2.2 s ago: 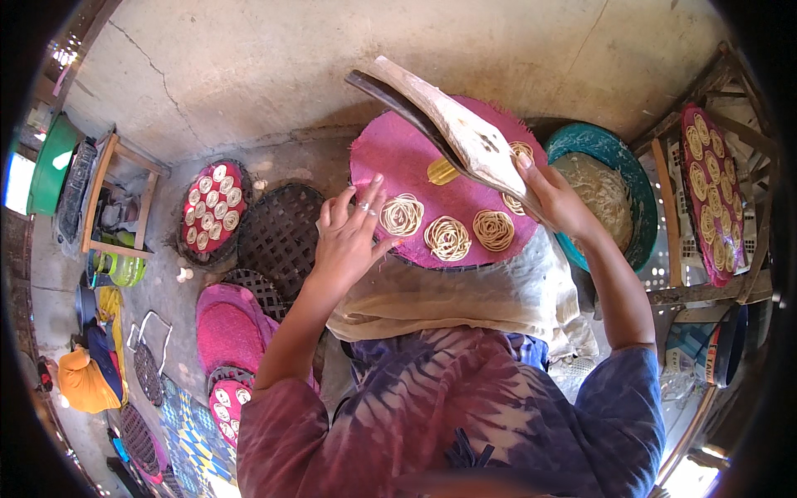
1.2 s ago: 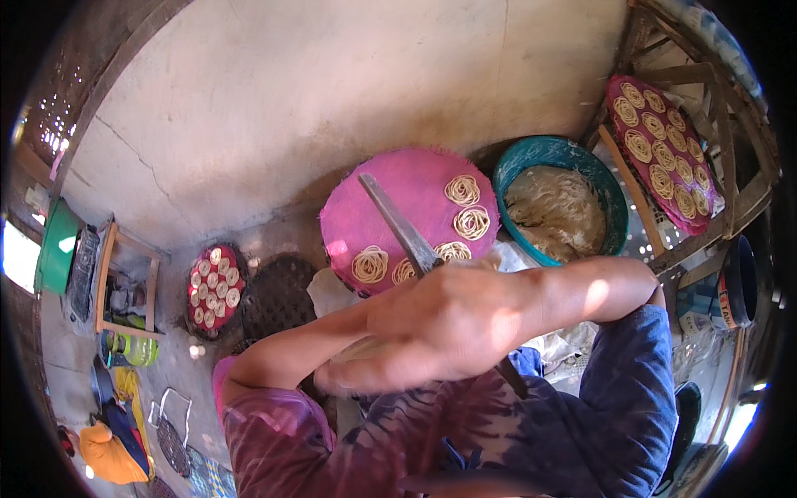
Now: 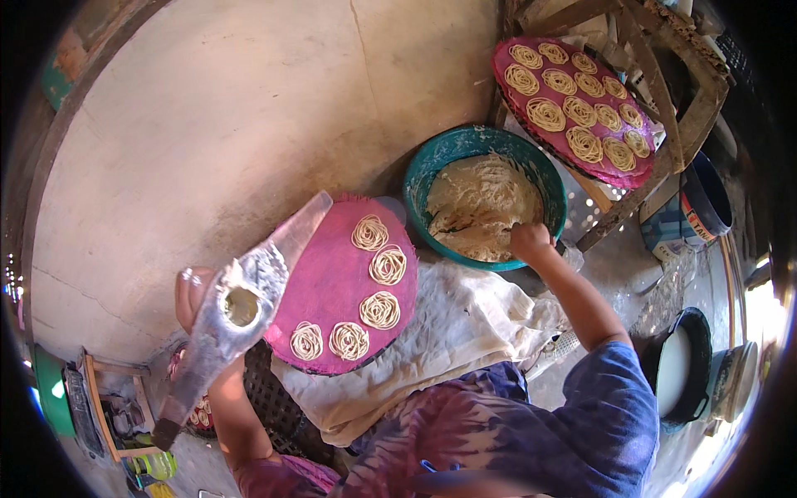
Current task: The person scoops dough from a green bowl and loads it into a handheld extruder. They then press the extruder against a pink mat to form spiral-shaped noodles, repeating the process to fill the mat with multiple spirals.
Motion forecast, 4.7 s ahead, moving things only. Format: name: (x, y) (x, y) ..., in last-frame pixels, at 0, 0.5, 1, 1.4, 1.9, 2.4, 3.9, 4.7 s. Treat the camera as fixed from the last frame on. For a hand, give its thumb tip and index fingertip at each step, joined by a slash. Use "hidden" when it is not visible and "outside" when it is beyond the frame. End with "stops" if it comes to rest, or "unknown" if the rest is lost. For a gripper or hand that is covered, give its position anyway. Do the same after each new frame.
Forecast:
wooden extruder plunger: hidden hidden (216, 303) (217, 329) (202, 356) (197, 359) (186, 391) (399, 316)
brass extruder barrel with dark handles: (240, 305) (247, 306) (306, 283) (319, 277) (293, 291) (232, 286) (143, 395) (338, 380)
metal spoon: (513, 232) (491, 230) (489, 223) (347, 269) (309, 324) (286, 319) (500, 265) (500, 265)
left hand: (239, 289)/(215, 272) (249, 299)/(218, 279) (297, 274)/(283, 267) (312, 278)/(297, 274) (276, 291)/(260, 286) (246, 280)/(238, 272) (177, 373)/(150, 351) (360, 377)/(341, 347)
right hand: (518, 240)/(520, 237) (503, 236)/(503, 233) (521, 233)/(510, 223) (405, 275)/(388, 257) (386, 302)/(367, 287) (391, 286)/(367, 264) (511, 239)/(525, 199) (403, 360)/(376, 272)

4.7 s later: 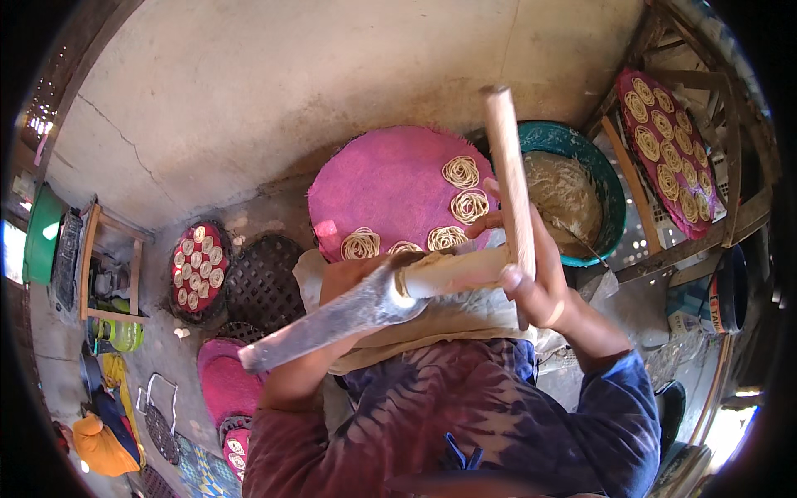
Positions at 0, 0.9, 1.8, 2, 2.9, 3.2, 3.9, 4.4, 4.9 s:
wooden extruder plunger: (511, 237) (426, 161) (325, 137) (320, 130) (369, 135) (371, 136) (425, 139) (299, 313) (307, 306)
brass extruder barrel with dark handles: (389, 294) (372, 251) (325, 188) (319, 173) (348, 176) (351, 167) (369, 162) (177, 320) (258, 316)
left hand: (412, 299)/(408, 261) (218, 104)/(299, 43) (217, 144)/(227, 130) (213, 134)/(221, 125) (333, 165)/(353, 170) (336, 170)/(355, 192) (283, 191)/(271, 147) (142, 334)/(161, 265) (214, 338)/(270, 288)
right hand: (507, 277)/(495, 193) (519, 242)/(440, 299) (356, 129)/(374, 167) (353, 127)/(376, 157) (414, 155)/(411, 186) (410, 157)/(413, 176) (464, 187)/(445, 193) (361, 254)/(357, 243) (367, 201)/(365, 198)

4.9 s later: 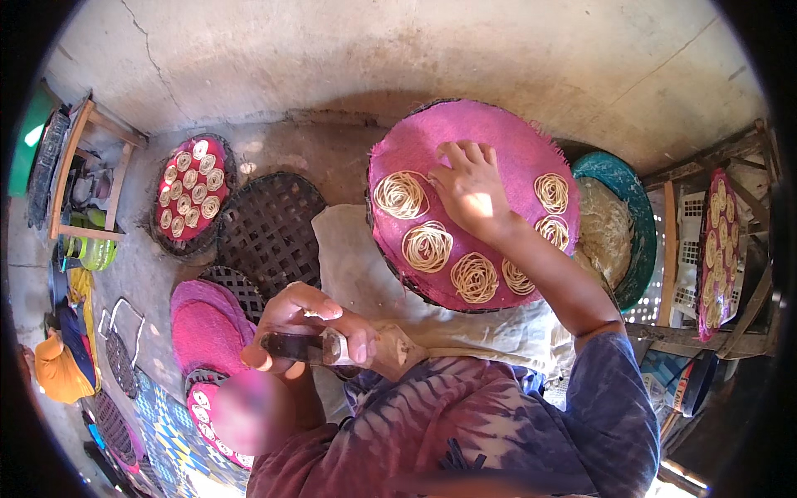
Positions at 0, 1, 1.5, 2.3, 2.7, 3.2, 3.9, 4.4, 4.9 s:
wooden extruder plunger: (384, 346) (374, 349) (358, 363) (539, 166) (552, 167) (553, 179) (572, 181) (594, 178) (629, 169)
brass extruder barrel with dark handles: (305, 347) (300, 353) (222, 354) (513, 204) (528, 206) (527, 206) (535, 189) (561, 185) (575, 183)
left hand: (230, 366)/(329, 309) (224, 365)/(323, 323) (165, 358)/(221, 344) (394, 62)/(439, 50) (387, 48)/(421, 39) (408, 49)/(440, 56) (507, 165)/(500, 185) (463, 225)/(453, 187) outside
right hand: (439, 182)/(438, 177) (429, 200)/(411, 197) (428, 250)/(410, 219) (588, 190)/(558, 202) (602, 193)/(568, 229) (605, 213)/(577, 250) (610, 239)/(570, 222) (623, 241)/(585, 222) (659, 208)/(600, 210)

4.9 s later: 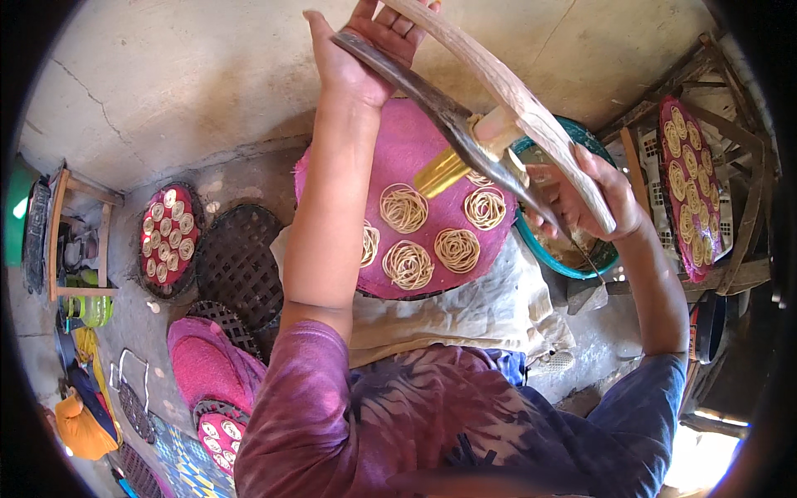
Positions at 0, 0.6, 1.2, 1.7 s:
wooden extruder plunger: (529, 115) (476, 120) (496, 126) (501, 131)
brass extruder barrel with dark handles: (471, 147) (455, 150) (476, 156) (479, 155)
left hand: (304, 6)/outside (325, 48)/(360, 44) (347, 47)/(381, 46) (465, 136)/(467, 142)
right hand: (579, 146)/(519, 167) (535, 131)/(506, 158) (549, 147)/(541, 197) (555, 162)/(536, 190)

